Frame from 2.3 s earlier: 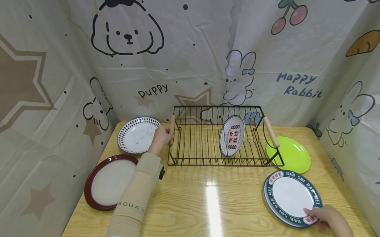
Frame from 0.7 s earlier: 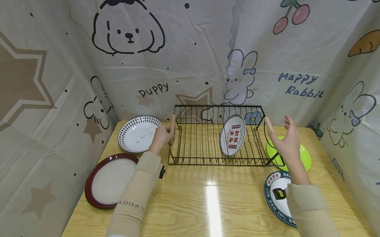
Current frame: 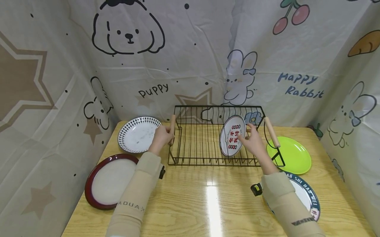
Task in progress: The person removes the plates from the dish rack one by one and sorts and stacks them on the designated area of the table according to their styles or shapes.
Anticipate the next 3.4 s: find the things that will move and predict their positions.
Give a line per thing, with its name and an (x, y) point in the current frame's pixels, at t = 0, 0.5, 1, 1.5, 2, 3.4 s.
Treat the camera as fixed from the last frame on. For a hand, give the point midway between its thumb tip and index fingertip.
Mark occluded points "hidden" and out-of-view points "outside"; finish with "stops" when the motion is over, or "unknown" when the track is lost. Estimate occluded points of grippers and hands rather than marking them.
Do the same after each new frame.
white plate with red Chinese characters: (233, 136) (233, 136) (233, 136) (235, 135) (245, 126) (327, 157)
right hand: (237, 128) (237, 132) (238, 132) (238, 129) (249, 123) (345, 160)

